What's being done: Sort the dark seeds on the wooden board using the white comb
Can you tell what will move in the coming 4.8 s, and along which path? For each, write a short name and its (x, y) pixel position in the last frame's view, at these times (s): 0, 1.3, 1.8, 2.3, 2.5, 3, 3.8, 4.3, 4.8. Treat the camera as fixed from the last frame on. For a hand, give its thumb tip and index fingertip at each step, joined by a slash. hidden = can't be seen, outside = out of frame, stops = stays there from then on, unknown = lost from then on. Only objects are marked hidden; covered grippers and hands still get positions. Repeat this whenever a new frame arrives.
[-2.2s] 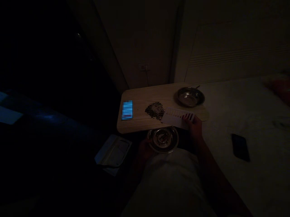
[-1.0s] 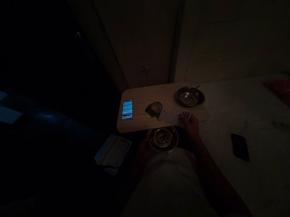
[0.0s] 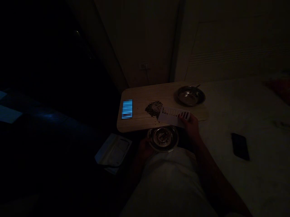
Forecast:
white comb: (174, 116) (169, 119) (177, 116) (177, 117) (177, 117) (176, 118) (179, 116) (175, 116) (174, 114)
right hand: (179, 116)/(180, 116) (174, 119)/(175, 118) (183, 115)/(184, 115) (182, 116)/(183, 116) (182, 116)/(183, 116) (182, 117)/(183, 116) (184, 116)/(186, 115) (181, 116)/(181, 115) (180, 115)/(180, 114)

